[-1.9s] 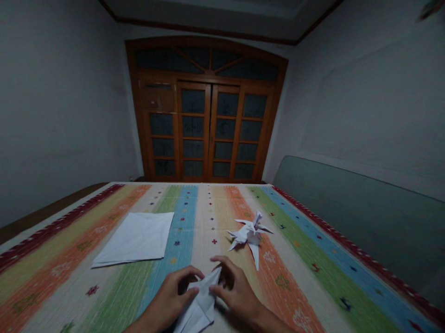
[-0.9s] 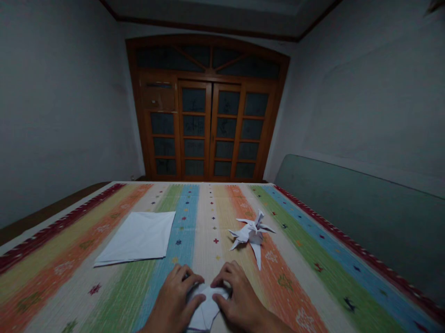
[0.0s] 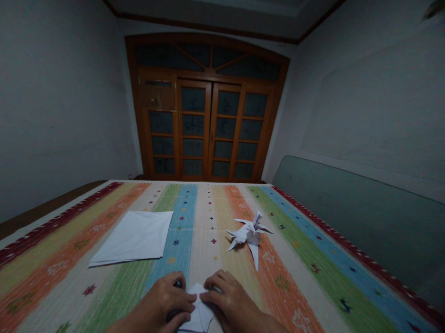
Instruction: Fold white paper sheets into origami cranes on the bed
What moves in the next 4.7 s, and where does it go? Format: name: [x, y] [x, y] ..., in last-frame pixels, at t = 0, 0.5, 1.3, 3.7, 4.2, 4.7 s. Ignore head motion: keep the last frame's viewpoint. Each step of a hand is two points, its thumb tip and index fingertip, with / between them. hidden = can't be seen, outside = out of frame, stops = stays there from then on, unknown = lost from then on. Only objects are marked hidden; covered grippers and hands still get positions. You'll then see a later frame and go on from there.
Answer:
left hand: [191, 315]/[199, 317] [185, 315]/[193, 319] [188, 329]/[194, 323] [188, 317]/[198, 314] stops
right hand: [208, 307]/[199, 302] outside/[195, 314] [207, 320]/[199, 319] [211, 318]/[204, 306] [210, 317]/[198, 307] [208, 315]/[203, 307]

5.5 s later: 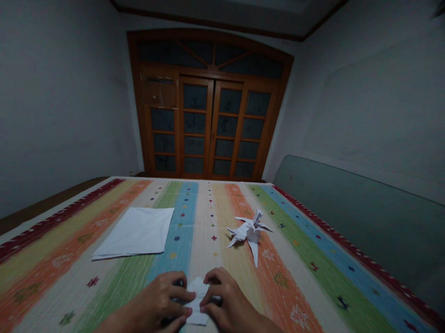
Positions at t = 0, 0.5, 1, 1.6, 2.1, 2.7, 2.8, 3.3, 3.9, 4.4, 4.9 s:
partly folded white origami paper: [196, 303] [194, 303] [194, 304] [197, 295] [199, 291] [200, 296] [201, 297] [202, 299] [203, 306] [202, 307] [202, 315]
left hand: [184, 315]/[193, 321] [175, 312]/[176, 327] [173, 313]/[170, 330] [186, 311]/[200, 304] [192, 289]/[198, 287] [193, 290]/[198, 289] [192, 291]/[197, 291] [193, 288]/[195, 290] [193, 289]/[201, 291] [194, 291]/[198, 293] [191, 295]/[197, 301]
right hand: [207, 311]/[200, 309] [212, 317]/[201, 313] [211, 320]/[202, 315] [206, 303]/[204, 307] [210, 294]/[208, 292] [209, 290]/[209, 286] [209, 289]/[209, 287] [213, 289]/[208, 286] [212, 290]/[206, 291] [211, 293]/[206, 288] [215, 304]/[206, 301]

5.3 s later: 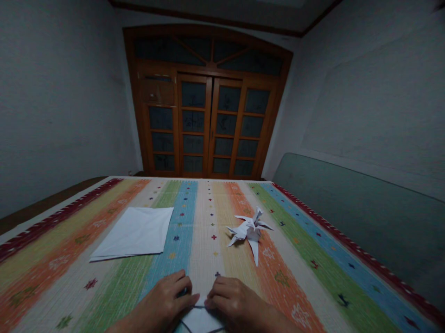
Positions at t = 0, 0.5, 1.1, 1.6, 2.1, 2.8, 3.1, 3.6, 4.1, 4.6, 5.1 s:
partly folded white origami paper: [200, 317] [197, 315] [198, 316] [196, 314] [195, 311] [196, 304] [197, 296] stops
left hand: [190, 300]/[197, 304] [174, 295]/[180, 306] [178, 314]/[198, 308] [185, 298]/[190, 309] [178, 294]/[176, 308] [174, 299]/[175, 298] [180, 300]/[189, 286] [191, 302]/[193, 308] [193, 307]/[195, 301] [188, 300]/[197, 305] unknown
right hand: [210, 307]/[208, 311] [207, 310]/[209, 316] [205, 313]/[206, 317] [203, 308]/[201, 306] [198, 317]/[199, 300] outside/[200, 294] [204, 316]/[201, 288] [206, 310]/[201, 295] [208, 304]/[206, 303] [211, 303]/[208, 296] [205, 305]/[199, 297]

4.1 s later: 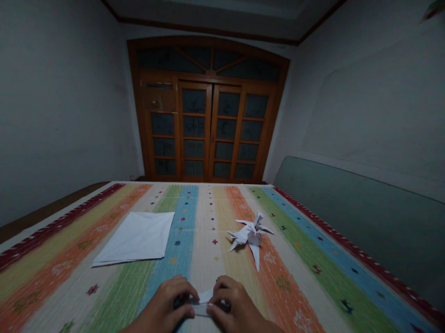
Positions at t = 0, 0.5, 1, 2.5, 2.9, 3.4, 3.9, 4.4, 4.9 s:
partly folded white origami paper: [202, 303] [203, 303] [200, 304] [205, 305] [206, 304] [206, 289] [206, 295] [207, 302] [208, 303]
right hand: [210, 311]/[207, 309] [212, 310]/[209, 303] [206, 312]/[200, 304] [214, 297]/[207, 290] [216, 302]/[211, 294] [219, 297]/[212, 298] [212, 304]/[209, 307] [213, 295]/[206, 294] [214, 300]/[208, 290]

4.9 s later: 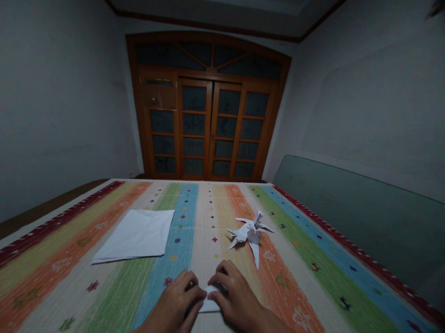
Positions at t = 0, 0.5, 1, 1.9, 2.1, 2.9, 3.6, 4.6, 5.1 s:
partly folded white origami paper: [208, 300] [206, 299] [204, 299] [207, 283] [206, 283] [206, 289] [204, 284] stops
left hand: [197, 301]/[207, 301] [195, 302]/[207, 291] [204, 294]/[204, 292] [206, 277]/[197, 264] [205, 277]/[200, 273] [207, 291]/[204, 283] [205, 283]/[207, 278] [207, 283]/[205, 289] [209, 284]/[207, 286]
right hand: [214, 297]/[207, 287] [214, 295]/[206, 286] [212, 291]/[203, 288] [208, 274]/[208, 276] [212, 273]/[212, 265] [205, 289]/[212, 283] [205, 282]/[209, 282] [203, 291]/[204, 285] [204, 283]/[209, 289]

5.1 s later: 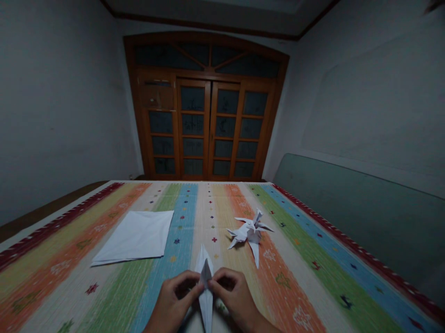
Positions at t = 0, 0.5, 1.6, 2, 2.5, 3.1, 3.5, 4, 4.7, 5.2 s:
partly folded white origami paper: [205, 286] [204, 282] [204, 271] [202, 277] [204, 285] [209, 298] [207, 288] [204, 286] stops
left hand: [209, 285]/[207, 287] [204, 279]/[200, 270] [203, 283]/[201, 275] [200, 286]/[200, 270] [199, 290]/[204, 284] [198, 303]/[210, 301] [207, 301]/[213, 296] [202, 293]/[204, 299] [200, 292]/[197, 302] [202, 297]/[205, 293]
right hand: [204, 283]/[209, 290] [206, 280]/[207, 278] [207, 283]/[207, 275] [200, 287]/[202, 287] [205, 290]/[207, 288] [209, 294]/[211, 300] [208, 284]/[212, 287] [216, 285]/[211, 287] [207, 292]/[202, 298] [217, 290]/[205, 290]

